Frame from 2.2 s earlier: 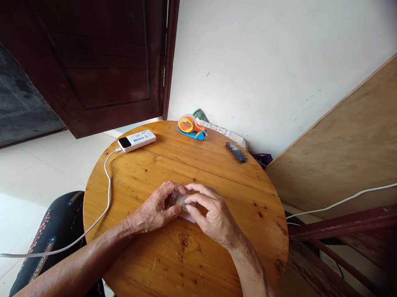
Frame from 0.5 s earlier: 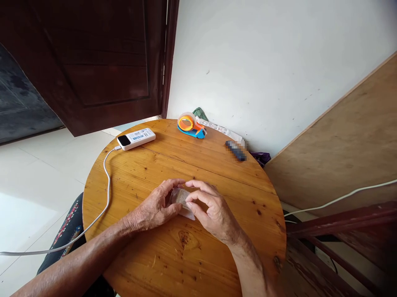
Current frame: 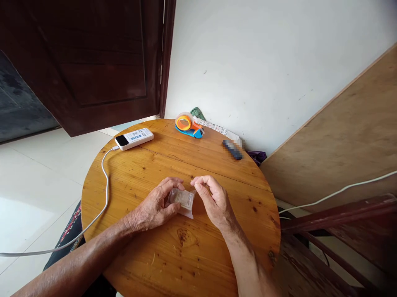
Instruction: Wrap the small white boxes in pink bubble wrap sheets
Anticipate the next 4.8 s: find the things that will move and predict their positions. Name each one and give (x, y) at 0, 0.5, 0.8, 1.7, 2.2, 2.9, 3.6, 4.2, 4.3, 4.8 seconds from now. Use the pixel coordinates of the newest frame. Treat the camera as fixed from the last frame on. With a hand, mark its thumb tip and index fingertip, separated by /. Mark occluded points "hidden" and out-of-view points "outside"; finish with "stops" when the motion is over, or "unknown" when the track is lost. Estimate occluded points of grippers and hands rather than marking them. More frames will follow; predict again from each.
left hand: (178, 206)/(184, 192) (180, 204)/(182, 188) (180, 205)/(191, 195) (180, 205)/(181, 172) (183, 205)/(182, 173) (180, 207)/(186, 192) (181, 207)/(184, 186) (185, 208)/(184, 178) stops
right hand: (199, 182)/(196, 186) (189, 195)/(187, 199) (194, 186)/(192, 192) (192, 185)/(191, 181) (193, 203)/(186, 187) (193, 184)/(192, 189) (191, 185)/(190, 186) (197, 179)/(196, 183) (197, 179)/(197, 183) (196, 182)/(195, 187)

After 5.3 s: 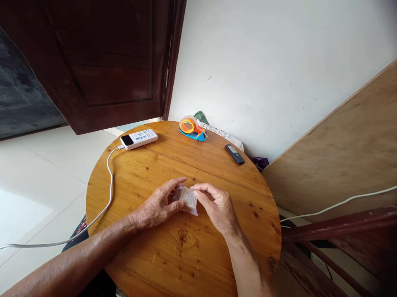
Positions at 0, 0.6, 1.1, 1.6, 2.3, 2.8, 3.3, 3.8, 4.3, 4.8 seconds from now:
pink bubble wrap sheet: (186, 200) (185, 199) (187, 199) (187, 200) (185, 198) (185, 197) (186, 200) (191, 206) (194, 209) (193, 212)
small white box: (187, 199) (185, 197) (187, 197) (187, 198) (185, 196) (185, 196) (187, 200) (192, 207) (193, 212) (192, 224)
left hand: (186, 202)/(186, 180) (185, 201)/(186, 181) (184, 200)/(186, 182) (184, 202)/(185, 178) (180, 203)/(181, 178) (181, 205)/(183, 177) (181, 209)/(187, 179) (187, 211)/(191, 181) (189, 222)/(194, 184) (185, 219)/(196, 197)
right hand: (195, 190)/(191, 193) (194, 199)/(190, 204) (203, 194)/(197, 187) (203, 189)/(197, 184) (191, 200)/(190, 201) (192, 205)/(193, 199) (198, 191)/(197, 196) (202, 189)/(200, 196) (211, 186)/(207, 190) (219, 175)/(215, 180)

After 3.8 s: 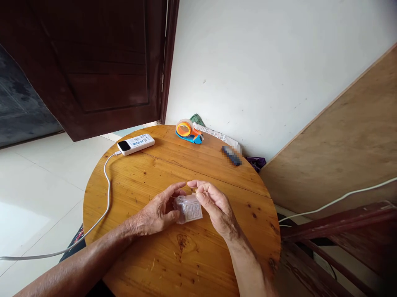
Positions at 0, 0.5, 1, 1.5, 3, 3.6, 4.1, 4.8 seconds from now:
pink bubble wrap sheet: (189, 209) (191, 212) (191, 215) (188, 213) (183, 207) (182, 195) (187, 198) (172, 212)
small white box: (190, 210) (191, 215) (190, 227) (189, 225) (180, 226) (183, 213) stops
left hand: (185, 215)/(188, 184) (187, 225)/(191, 187) (183, 222)/(193, 200) (172, 217)/(190, 190) (171, 193)/(166, 194) (163, 178)/(157, 177) (164, 214)/(183, 186) (158, 284)/(175, 274)
right hand: (198, 192)/(197, 198) (207, 188)/(204, 193) (215, 177)/(212, 182) (191, 194)/(195, 201) (209, 180)/(208, 188) (214, 181)/(214, 192) (210, 182)/(209, 189) (210, 182)/(209, 189)

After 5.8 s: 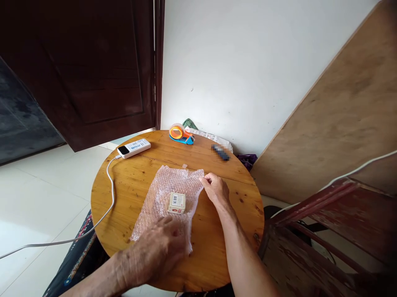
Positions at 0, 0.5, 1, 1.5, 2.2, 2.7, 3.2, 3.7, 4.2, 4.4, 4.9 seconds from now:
pink bubble wrap sheet: (169, 206) (171, 210) (171, 210) (169, 207) (169, 207) (174, 204) (175, 203) (176, 202) (174, 202) stops
small white box: (177, 203) (177, 203) (177, 203) (187, 195) (228, 196) stops
right hand: (201, 178)/(202, 183) (203, 180)/(203, 184) (206, 188)/(203, 184) (187, 197)/(188, 184) (194, 204)/(184, 198) (191, 198)/(188, 189) (193, 196)/(191, 186) (202, 196)/(194, 185) (202, 196)/(194, 186) (201, 196)/(193, 186) (222, 197)/(229, 183)

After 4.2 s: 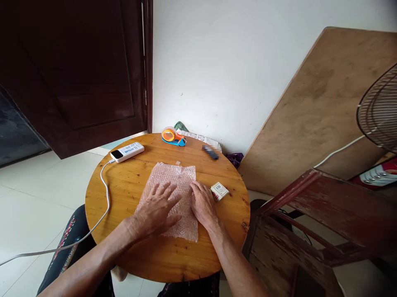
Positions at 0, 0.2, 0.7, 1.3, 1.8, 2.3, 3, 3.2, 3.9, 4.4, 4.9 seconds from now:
pink bubble wrap sheet: (170, 200) (168, 202) (168, 202) (168, 202) (168, 202) (168, 202) (167, 201) (169, 189) (174, 186) stops
small white box: (219, 191) (219, 191) (217, 191) (180, 185) (177, 188) (170, 194) stops
left hand: (177, 215)/(180, 196) (189, 221)/(189, 201) (192, 230)/(189, 201) (193, 231)/(193, 198) (162, 223)/(164, 191) (163, 225)/(164, 190) (154, 219)/(159, 224) (156, 198)/(158, 200) (165, 193)/(168, 187) (170, 191)/(167, 193) (168, 191)/(167, 193)
right hand: (195, 193)/(188, 184) (195, 193)/(187, 185) (214, 192)/(219, 180) (179, 187)/(179, 184) (176, 194)/(177, 185) (176, 202)/(173, 187) (176, 202)/(173, 184) (185, 193)/(182, 178) (177, 193)/(176, 193) (178, 191)/(175, 192) (177, 188)/(175, 195)

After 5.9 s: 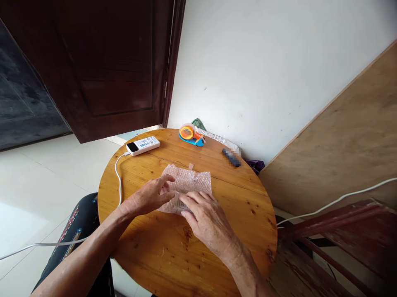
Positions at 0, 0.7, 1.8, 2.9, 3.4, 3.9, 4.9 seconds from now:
pink bubble wrap sheet: (185, 190) (183, 187) (196, 196) (187, 185) (186, 187) stops
left hand: (172, 192)/(175, 183) (157, 198)/(156, 192) (180, 206)/(181, 213) (188, 207)/(189, 201) (186, 204)/(188, 185) (178, 205)/(188, 189) (186, 202)/(189, 206)
right hand: (185, 210)/(178, 201) (181, 206)/(179, 206) (216, 213)/(218, 201) (191, 196)/(193, 184) (192, 208)/(188, 183) (196, 208)/(191, 184) (203, 188)/(201, 179)

